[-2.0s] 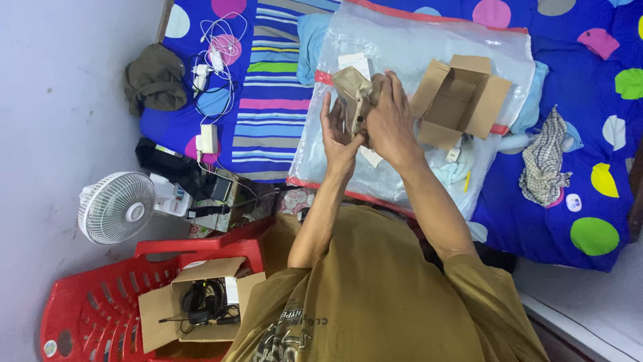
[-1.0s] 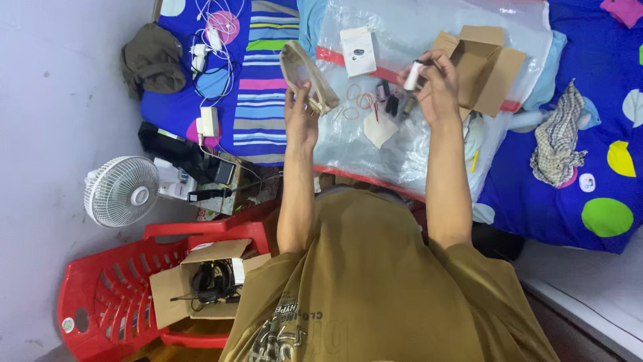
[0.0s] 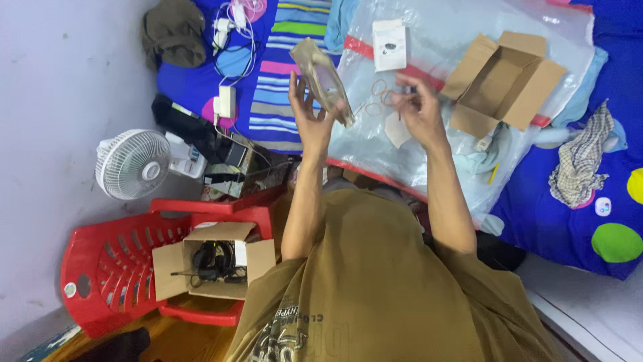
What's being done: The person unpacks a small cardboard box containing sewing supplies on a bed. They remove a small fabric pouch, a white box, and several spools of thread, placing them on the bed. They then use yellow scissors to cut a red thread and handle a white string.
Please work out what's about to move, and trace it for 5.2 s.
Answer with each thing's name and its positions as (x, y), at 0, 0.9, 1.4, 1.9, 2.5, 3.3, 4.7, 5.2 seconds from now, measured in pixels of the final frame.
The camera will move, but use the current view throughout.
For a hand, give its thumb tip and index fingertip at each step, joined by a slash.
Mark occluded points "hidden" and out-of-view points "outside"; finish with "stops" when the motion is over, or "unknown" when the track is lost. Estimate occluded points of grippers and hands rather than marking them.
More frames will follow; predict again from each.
tan fabric pouch: (321, 80) (339, 99) (339, 114) (359, 108) stops
thin red stick with thread: (400, 117) (400, 117) (400, 117) (400, 117) (400, 117) (447, 106) (423, 195) (421, 206)
left hand: (345, 106)/(293, 73) (332, 108)/(318, 92) (334, 114)/(320, 99) (358, 119)/(338, 100) (349, 110)/(343, 98) (373, 117)/(373, 102) (399, 197)/(404, 188) (418, 204)/(423, 192)
right hand: (392, 96)/(396, 76) (362, 111)/(366, 95) (381, 143)/(376, 122) (447, 167)/(450, 156) (401, 141)/(401, 131) (442, 112)/(443, 105) (421, 189)/(423, 189) (419, 206)/(427, 209)

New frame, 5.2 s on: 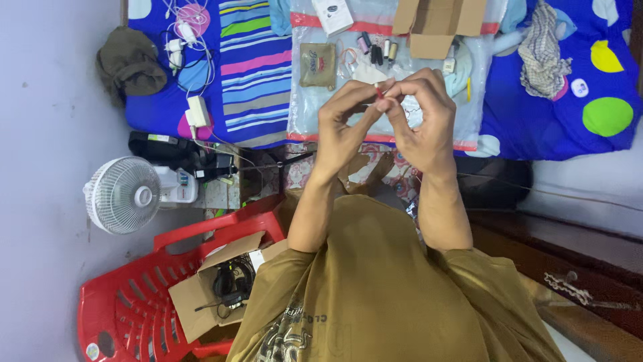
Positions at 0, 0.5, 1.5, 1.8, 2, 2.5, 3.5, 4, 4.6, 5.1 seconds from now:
thin red stick with thread: (380, 94) (399, 90) (406, 29) (400, 36) (387, 51) (373, 88) (382, 75) (375, 63) (375, 70) (376, 73)
yellow-handled scissors: (469, 84) (474, 89) (483, 100) (496, 101) (485, 101) (461, 64) (428, 91) (421, 81) (421, 82) (424, 104)
left hand: (384, 104)/(385, 88) (400, 86)/(410, 87) (392, 23)/(405, 18) (376, 30)/(398, 23) (365, 45)/(386, 39) (364, 70)/(382, 63) (375, 90)/(376, 69) (363, 79)/(363, 78) (362, 78)/(365, 77) (367, 76)/(368, 75)
right hand: (382, 100)/(391, 99) (461, 88)/(463, 87) (478, 94)/(475, 98) (507, 93)/(500, 94) (503, 103)/(491, 94) (444, 101)/(440, 67) (386, 82)/(415, 71) (384, 85)/(412, 71) (381, 98)/(404, 79) (403, 149)/(405, 112)

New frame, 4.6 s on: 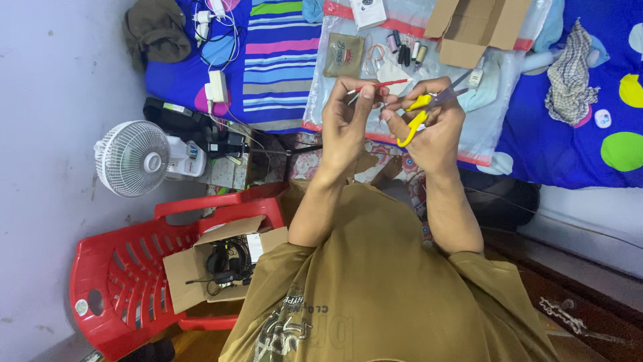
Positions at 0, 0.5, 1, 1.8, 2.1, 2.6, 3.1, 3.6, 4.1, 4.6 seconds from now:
thin red stick with thread: (385, 83) (385, 86) (391, 104) (409, 114) (412, 113) (410, 108) (398, 97) (395, 96) (385, 95) (381, 97)
yellow-handled scissors: (430, 104) (429, 126) (417, 140) (419, 137) (418, 136) (424, 140) (463, 125) (426, 136) (450, 112) (452, 81)
left hand: (370, 89)/(373, 89) (376, 88)/(377, 86) (383, 95)/(390, 85) (396, 102)/(407, 97) (396, 101)/(410, 92) (398, 104)/(411, 97) (385, 99)/(387, 83) (389, 99)/(385, 96) (370, 88)/(376, 98) (367, 90)/(369, 97)
right hand: (387, 112)/(413, 96) (402, 167)/(410, 130) (425, 170)/(412, 156) (420, 160)/(414, 148) (413, 157)/(409, 157) (422, 151)/(409, 160) (401, 115)/(437, 98) (406, 100)/(424, 105) (417, 90)/(448, 88) (395, 110)/(420, 84)

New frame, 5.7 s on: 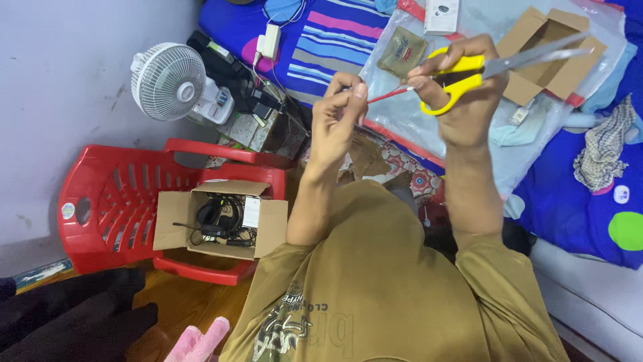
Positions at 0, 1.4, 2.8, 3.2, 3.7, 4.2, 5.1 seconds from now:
thin red stick with thread: (386, 96) (376, 59) (440, 83) (463, 68) (448, 67) (457, 73) (439, 69)
yellow-handled scissors: (485, 69) (539, 104) (530, 94) (552, 89) (536, 73) (533, 74) (473, 115)
left hand: (363, 89)/(363, 119) (356, 74)/(369, 72) (412, 102)/(416, 93) (393, 115)/(391, 108) (381, 78)/(384, 66) (439, 83)/(442, 71) (422, 83)/(422, 72)
right hand: (411, 77)/(446, 67) (468, 113)/(499, 96) (467, 84)/(493, 87) (491, 75)/(513, 83) (476, 68)/(498, 75) (468, 75)/(490, 72) (443, 114)/(470, 93)

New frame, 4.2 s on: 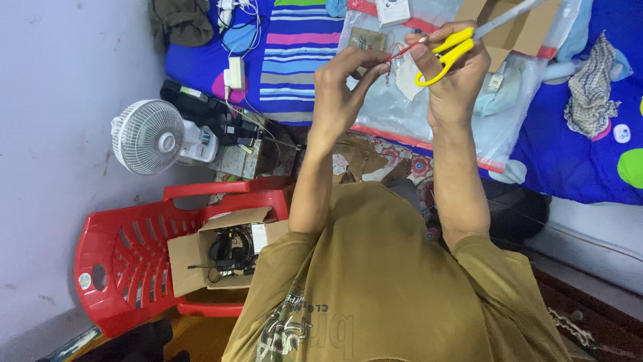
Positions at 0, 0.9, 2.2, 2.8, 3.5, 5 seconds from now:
thin red stick with thread: (402, 52) (385, 53) (397, 47) (397, 48) (400, 54) hidden
yellow-handled scissors: (472, 36) (433, 89) (504, 118) (498, 124) (483, 103) (483, 103)
light blue cloth strip: (497, 99) (497, 99) (497, 99) (497, 99) (497, 99) (442, 34)
left hand: (386, 66)/(386, 54) (373, 69)/(369, 58) (397, 50)/(396, 46) (397, 49)/(395, 46) (403, 54)/(399, 48) (430, 34)/(442, 6)
right hand: (412, 51)/(435, 43) (406, 93)/(428, 65) (504, 111)/(510, 110) (509, 113)/(513, 114) (511, 97)/(509, 92) (447, 50)/(463, 35)

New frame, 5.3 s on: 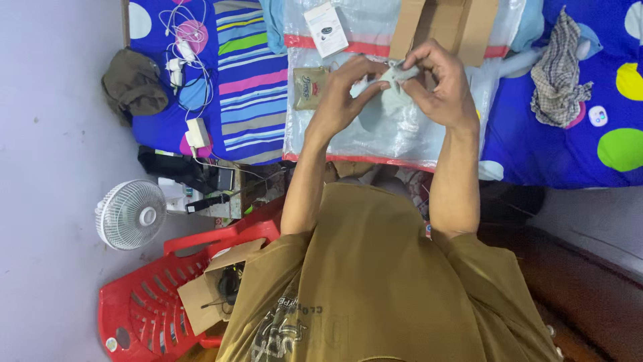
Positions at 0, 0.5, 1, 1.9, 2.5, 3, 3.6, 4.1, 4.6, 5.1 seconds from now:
light blue cloth strip: (395, 85) (391, 64) (422, 100) (398, 97) (447, 86) (396, 133) (402, 130) (449, 152) (429, 159) (395, 108)
white cloth piece: (370, 112) (370, 112) (370, 112) (402, 97) (396, 94) (380, 88) (381, 94) (365, 86) (403, 132) hidden
left hand: (387, 86)/(385, 66) (362, 92)/(350, 85) (323, 69)/(311, 55) (318, 64)/(311, 62) (386, 90)/(385, 73) (350, 69)/(356, 58) (365, 88)/(372, 69) (374, 83)/(376, 58) (407, 146)/(415, 140) (328, 122)/(323, 113)
right hand: (403, 78)/(412, 66) (417, 38)/(424, 26) (413, 67)/(417, 64) (387, 79)/(395, 75) (423, 89)/(435, 71) (445, 86)/(433, 89) (407, 110)/(405, 94) (461, 119)/(471, 113) (421, 150)/(418, 126) (404, 123)/(400, 110)

